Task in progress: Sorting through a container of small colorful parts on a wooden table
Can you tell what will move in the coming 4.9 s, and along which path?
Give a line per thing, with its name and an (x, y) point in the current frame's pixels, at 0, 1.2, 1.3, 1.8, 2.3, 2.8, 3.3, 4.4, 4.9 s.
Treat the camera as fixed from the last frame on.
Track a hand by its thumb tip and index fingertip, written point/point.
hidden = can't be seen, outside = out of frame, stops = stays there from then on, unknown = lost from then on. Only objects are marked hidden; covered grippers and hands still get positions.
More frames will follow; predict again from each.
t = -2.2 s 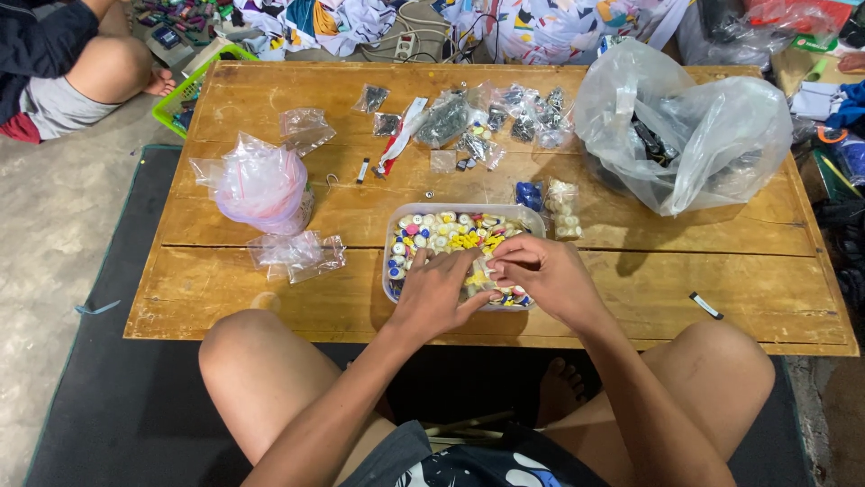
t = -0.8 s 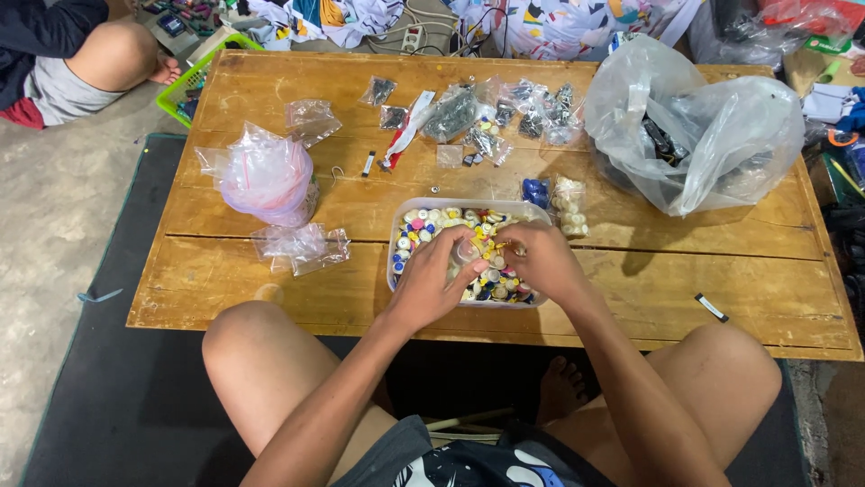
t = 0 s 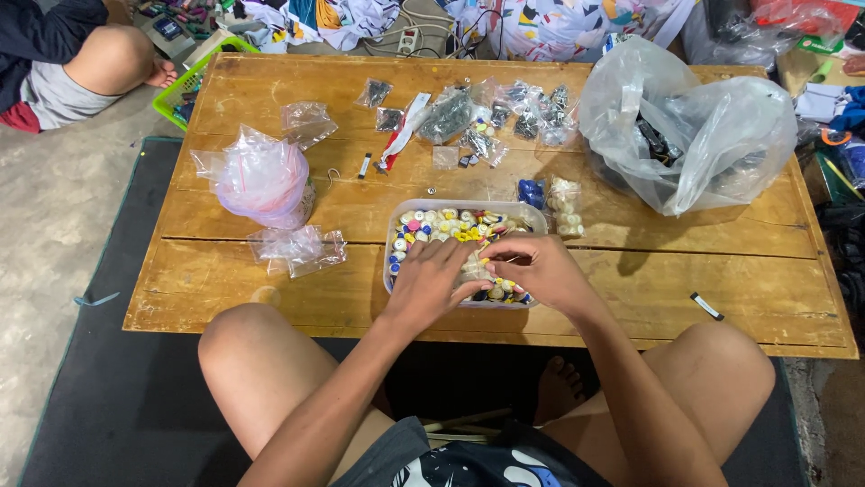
small clear plastic bag: (474, 269) (432, 236) (433, 239) (434, 240) (434, 240) (434, 241) (466, 259) (473, 272) (476, 268)
left hand: (487, 283)/(479, 244) (443, 233)/(451, 220) (445, 235)/(454, 224) (442, 230)/(451, 223) (443, 232)/(449, 226) (446, 233)/(452, 225) (480, 270)/(468, 240) (489, 283)/(480, 250) (493, 284)/(479, 251)
right hand: (489, 269)/(480, 254) (513, 238)/(499, 229) (497, 237)/(485, 226) (468, 246)/(468, 234) (473, 243)/(472, 238) (502, 237)/(496, 221) (495, 255)/(492, 239) (508, 263)/(482, 254) (499, 259)/(486, 254)

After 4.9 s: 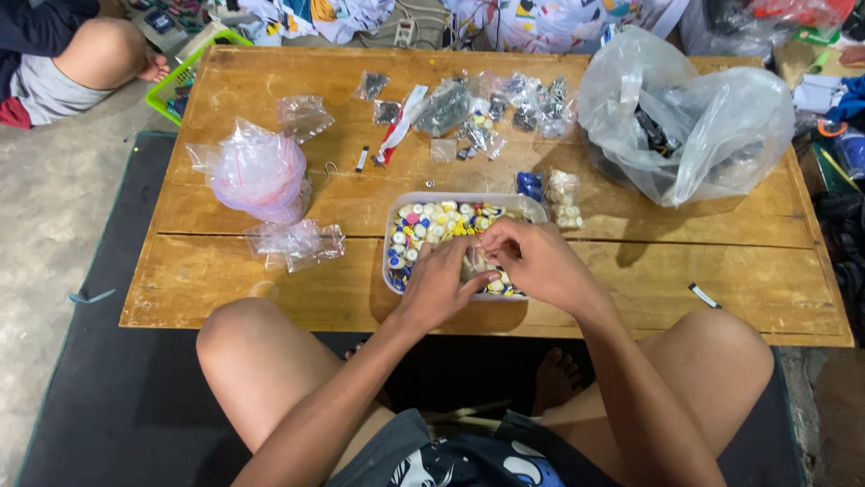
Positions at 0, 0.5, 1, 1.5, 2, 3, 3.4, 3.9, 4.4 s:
small clear plastic bag: (476, 262) (476, 264) (465, 261) (455, 248) (445, 239) (471, 258) (473, 267) (443, 237) (440, 231)
left hand: (493, 278)/(478, 245) (495, 280)/(478, 248) (488, 270)/(473, 241) (472, 249)/(468, 227) (455, 240)/(453, 207) (487, 276)/(477, 223) (483, 280)/(481, 246) (467, 246)/(459, 222) (457, 232)/(447, 207)
right hand: (498, 253)/(485, 248) (502, 257)/(492, 251) (516, 243)/(504, 238) (510, 253)/(497, 239) (498, 251)/(493, 240) (491, 256)/(482, 245) (487, 261)/(475, 257) (504, 235)/(485, 221) (509, 250)/(500, 240)

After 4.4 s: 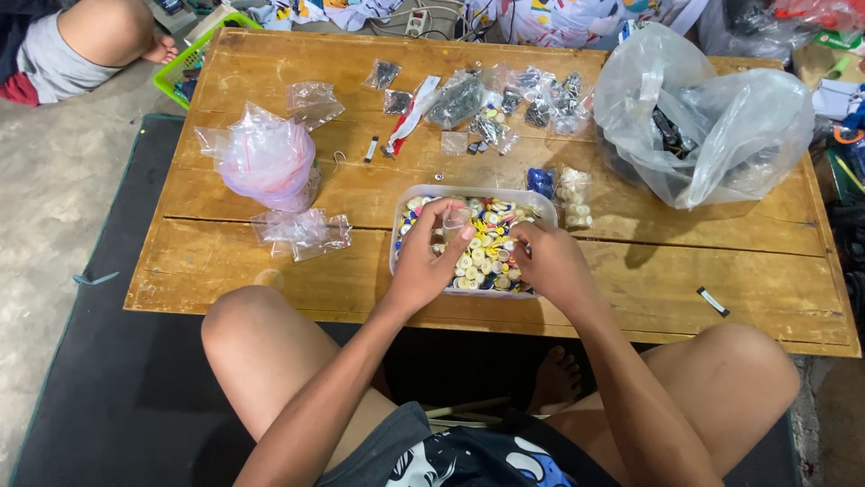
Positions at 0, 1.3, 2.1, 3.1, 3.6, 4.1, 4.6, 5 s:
small clear plastic bag: (451, 226) (457, 234) (459, 236) (475, 252) (484, 258) (465, 242) (469, 244) (469, 251)
left hand: (469, 227)/(459, 202) (476, 246)/(471, 214) (478, 240)/(477, 219) (497, 266)/(484, 227) (494, 274)/(492, 239) (484, 249)/(478, 220) (488, 253)/(480, 221) (487, 258)/(479, 224)

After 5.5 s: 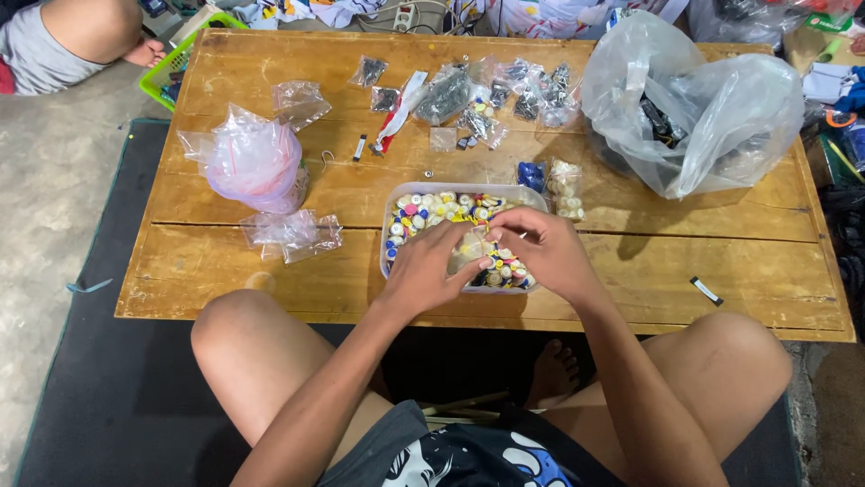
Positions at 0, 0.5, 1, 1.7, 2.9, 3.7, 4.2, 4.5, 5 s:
small clear plastic bag: (469, 252) (458, 238) (455, 243) (468, 255) (452, 239) (464, 250) (458, 239) (435, 220) (432, 219)
left hand: (482, 264)/(475, 230) (477, 251)/(469, 220) (475, 252)/(468, 220) (480, 264)/(475, 230) (474, 247)/(466, 224) (478, 263)/(467, 229) (467, 251)/(469, 229) (447, 222)/(447, 208) (443, 217)/(446, 211)
right hand: (498, 236)/(488, 225) (506, 244)/(500, 239) (507, 237)/(506, 234) (491, 246)/(484, 239) (497, 243)/(493, 235) (506, 237)/(492, 229) (494, 236)/(480, 228) (485, 227)/(475, 217) (470, 230)/(475, 227)

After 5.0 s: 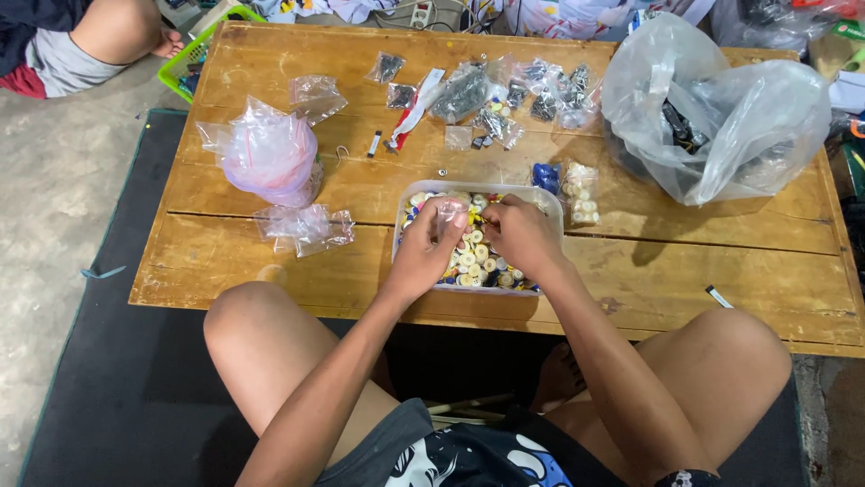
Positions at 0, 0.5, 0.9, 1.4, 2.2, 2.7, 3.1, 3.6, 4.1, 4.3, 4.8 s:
small clear plastic bag: (450, 216) (455, 222) (460, 225) (469, 236) (471, 234) (459, 230) (455, 230) (457, 228) (470, 237) (476, 243) (462, 233)
left hand: (461, 215)/(464, 209) (471, 223)/(470, 209) (480, 229)/(476, 215) (485, 243)/(477, 221) (483, 246)/(483, 219) (480, 229)/(472, 211) (478, 228)/(469, 213) (480, 229)/(471, 213) (484, 246)/(477, 216) (490, 255)/(483, 221) (483, 240)/(479, 220)
right hand: (485, 229)/(490, 226) (499, 228)/(492, 216) (508, 232)/(501, 224) (516, 232)/(504, 225) (516, 224)/(500, 211) (490, 229)/(488, 221) (493, 230)/(493, 227) (501, 227)/(508, 229) (505, 225)/(500, 222) (497, 236)/(491, 222) (515, 241)/(501, 232)

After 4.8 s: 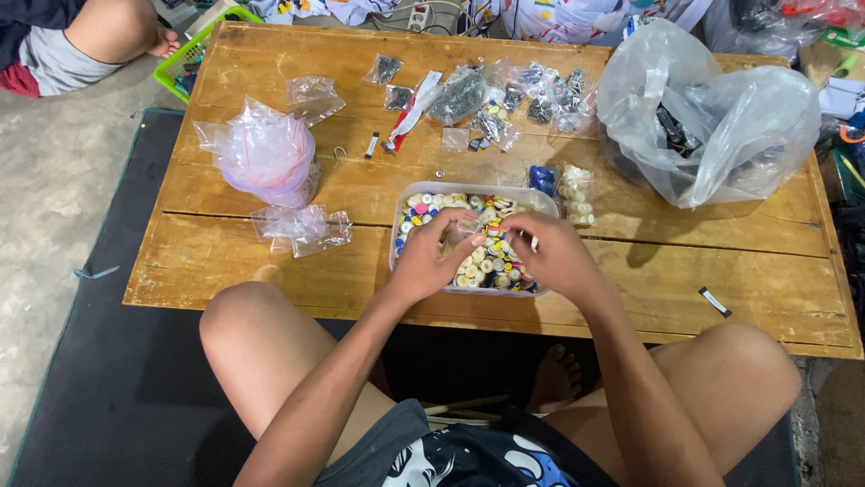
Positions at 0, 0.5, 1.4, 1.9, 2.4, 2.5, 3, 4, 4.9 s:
small clear plastic bag: (458, 235) (455, 234) (477, 250) (457, 229) (449, 224) (449, 224) (447, 222) (449, 225) (454, 228)
left hand: (479, 242)/(475, 222) (477, 237)/(470, 217) (490, 261)/(489, 231) (474, 233)/(475, 215) (462, 218)/(469, 211) (462, 218)/(469, 210) (462, 219)/(468, 211) (465, 221)/(470, 214) (469, 226)/(474, 220)
right hand: (511, 243)/(497, 234) (507, 261)/(502, 253) (501, 248)/(498, 245) (508, 225)/(499, 218) (507, 236)/(497, 237) (509, 233)/(496, 235) (506, 236)/(499, 227) (502, 232)/(498, 226) (501, 242)/(505, 235)

